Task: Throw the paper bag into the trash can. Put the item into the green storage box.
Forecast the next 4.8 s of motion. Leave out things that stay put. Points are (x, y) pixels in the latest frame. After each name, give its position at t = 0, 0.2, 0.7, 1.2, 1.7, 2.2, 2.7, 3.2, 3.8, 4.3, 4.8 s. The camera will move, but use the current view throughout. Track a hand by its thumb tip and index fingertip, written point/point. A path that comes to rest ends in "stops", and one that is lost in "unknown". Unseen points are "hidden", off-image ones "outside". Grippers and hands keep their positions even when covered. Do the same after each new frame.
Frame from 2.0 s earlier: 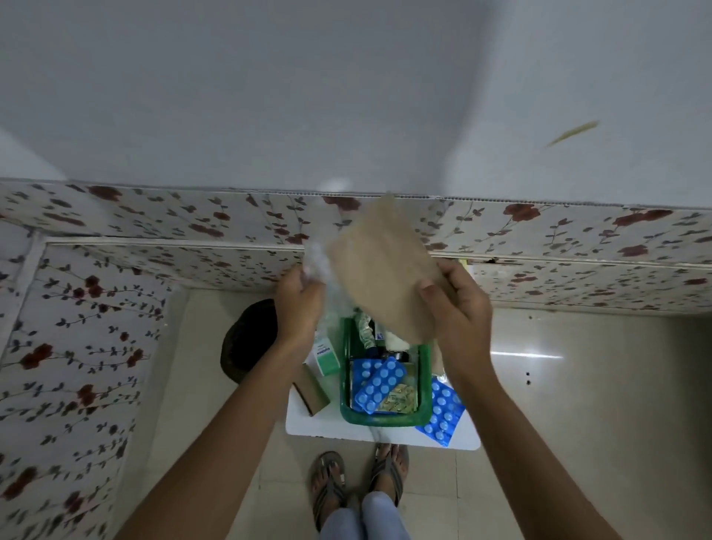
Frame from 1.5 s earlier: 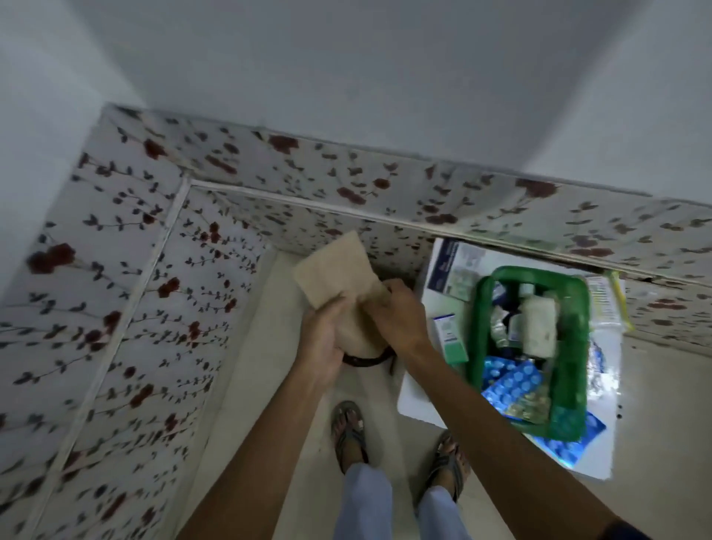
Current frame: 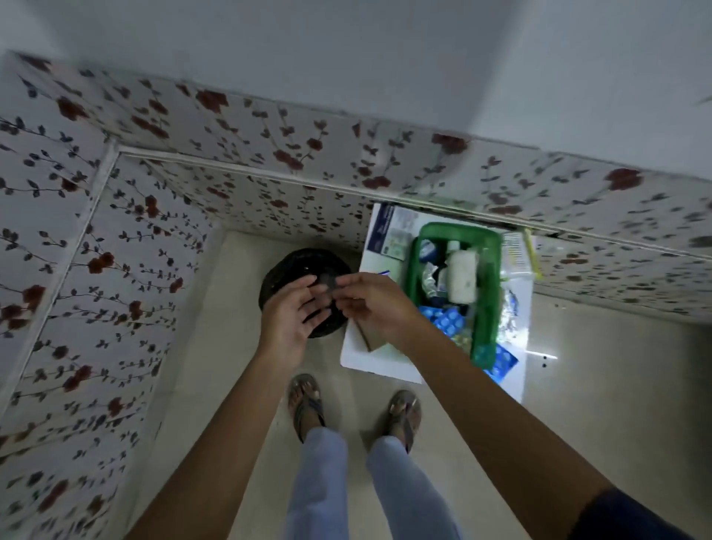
blue blister pack: (501, 363) (501, 363) (501, 363) (533, 362) (511, 292) stops
small white and green carton: (384, 276) (384, 276) (384, 276) (384, 276) (394, 293) (435, 268) (455, 257) (433, 254) stops
silver foil pill strip: (508, 315) (508, 315) (508, 315) (508, 315) (508, 315) (508, 315) (508, 315) (508, 315) (508, 315) (525, 308) (538, 306)
left hand: (310, 288)/(317, 278) (390, 310)/(400, 302) (479, 348)/(497, 345) (425, 319)/(434, 310) (407, 289)/(392, 266) (439, 265)/(436, 237) (459, 250)/(454, 215) (431, 261)/(435, 244) (477, 268)/(487, 253) (468, 274)/(479, 262) (393, 321)/(349, 309)
right hand: (343, 292)/(338, 283) (443, 305)/(433, 298) (514, 373)/(531, 354) (530, 364)/(535, 359) (482, 288)/(501, 264) (511, 295)/(505, 279) (507, 287)/(501, 271) (451, 269)/(449, 265) (518, 316)/(535, 306) (524, 312)/(527, 310) (506, 300)/(527, 300)

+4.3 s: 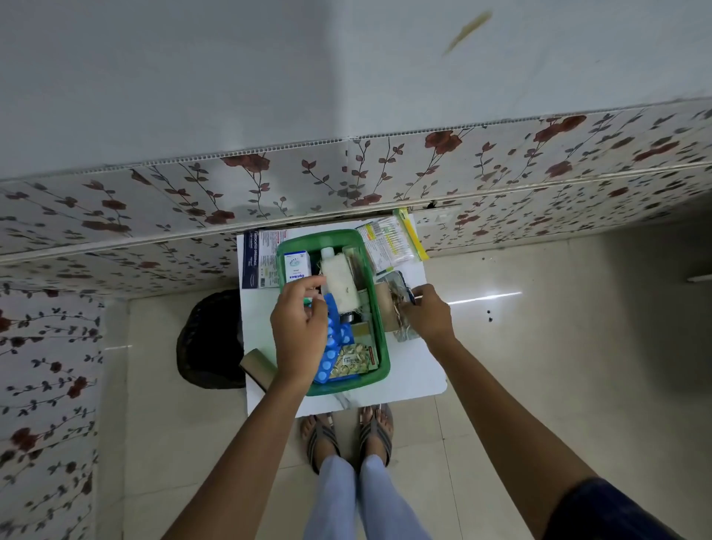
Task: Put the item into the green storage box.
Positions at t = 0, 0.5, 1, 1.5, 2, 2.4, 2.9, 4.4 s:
silver foil pill strip: (400, 301) (398, 300) (357, 297) (360, 317) (326, 350) (321, 342) stops
brown bandage roll: (260, 370) (267, 375) (257, 326) (280, 341) (280, 337) (283, 333) (365, 325) (360, 338)
brown bandage roll: (386, 306) (386, 302) (342, 310) (305, 340) stops
white and yellow packet: (393, 241) (393, 241) (393, 241) (393, 241) (393, 241) (393, 241) (393, 241) (406, 233)
left hand: (315, 296)/(323, 278) (280, 361)/(233, 365) (272, 312)/(242, 300) (298, 329)/(274, 309) (294, 325)/(267, 300) (297, 320)/(275, 296) (366, 336)/(353, 298) (336, 260)/(341, 258)
right hand: (406, 302)/(412, 297) (381, 298)/(405, 288) (336, 306)/(363, 283) (384, 297)/(383, 281) (354, 356)/(344, 321) (352, 333)/(346, 290) (402, 328)/(400, 299) (399, 262)/(402, 256)

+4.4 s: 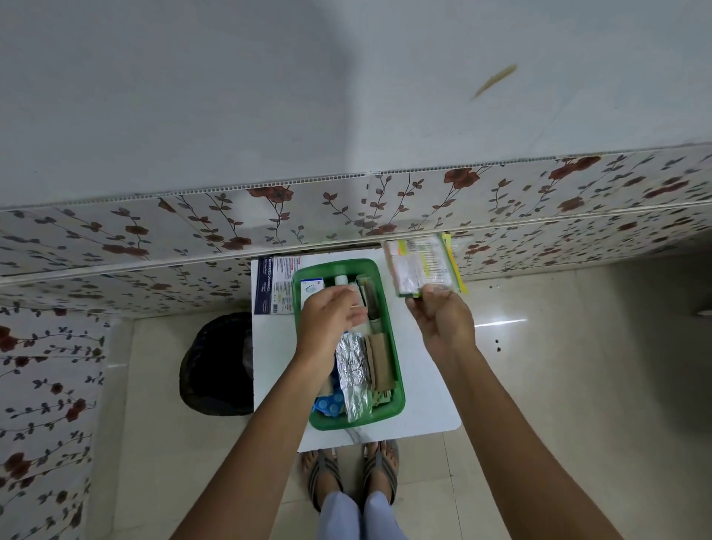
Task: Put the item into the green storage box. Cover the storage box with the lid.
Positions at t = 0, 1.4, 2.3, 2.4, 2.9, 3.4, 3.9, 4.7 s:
brown bandage roll: (380, 361) (380, 361) (380, 361) (380, 361) (380, 361) (380, 361) (380, 361) (302, 344)
white and yellow packet: (423, 264) (335, 297) (335, 302) (335, 302) (335, 302) (335, 302) (335, 302) (244, 295)
navy and white packet: (276, 285) (280, 280) (342, 340) (348, 358) (345, 376) (341, 378) (346, 379) (278, 370)
green storage box: (348, 343) (348, 343) (348, 343) (348, 343) (348, 343) (348, 343) (348, 343) (265, 332)
left hand: (354, 290)/(359, 288) (293, 296)/(251, 280) (331, 346)/(331, 334) (332, 355)/(330, 350) (326, 367)/(309, 352) (334, 378)/(295, 332) (320, 347)/(307, 344) (244, 351)/(241, 345)
right hand: (416, 292)/(420, 287) (356, 341)/(332, 299) (347, 315)/(344, 311) (353, 332)/(356, 321) (355, 351)/(361, 327) (376, 402)/(356, 369) (407, 335)/(402, 320) (384, 349)/(387, 340)

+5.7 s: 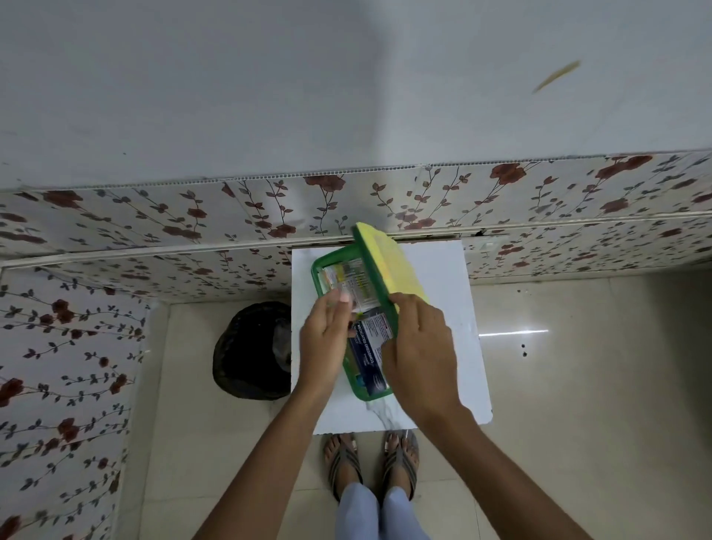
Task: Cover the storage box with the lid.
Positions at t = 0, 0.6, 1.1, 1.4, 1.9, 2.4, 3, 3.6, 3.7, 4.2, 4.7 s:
green lid with yellow label: (395, 295) (394, 324) (372, 318) (369, 318) (372, 319) (370, 319) (369, 320) (369, 321) stops
left hand: (348, 295)/(347, 294) (373, 319)/(366, 304) (347, 314)/(313, 297) (345, 311)/(334, 305) (345, 318)/(340, 312) (354, 351)/(351, 335) (352, 359)/(348, 352) (349, 369)/(344, 363) (349, 368)/(343, 357) (332, 310)/(326, 302) (329, 308)/(318, 289)
right hand: (399, 335)/(393, 298) (413, 296)/(415, 285) (393, 288)/(403, 273) (392, 296)/(404, 276) (389, 298)/(396, 291) (410, 309)/(406, 310) (424, 310)/(410, 336) (426, 311)/(413, 340) (425, 311)/(409, 334) (402, 253)/(392, 269) (404, 253)/(395, 265)

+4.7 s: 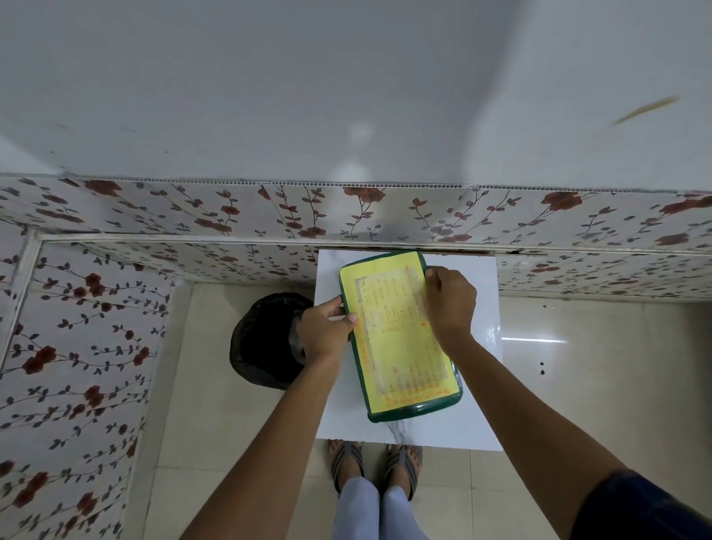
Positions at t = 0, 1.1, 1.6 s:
left hand: (355, 318)/(345, 297) (359, 311)/(355, 302) (373, 385)/(366, 380)
right hand: (437, 270)/(426, 279) (447, 273)/(434, 281) (450, 381)/(450, 368)

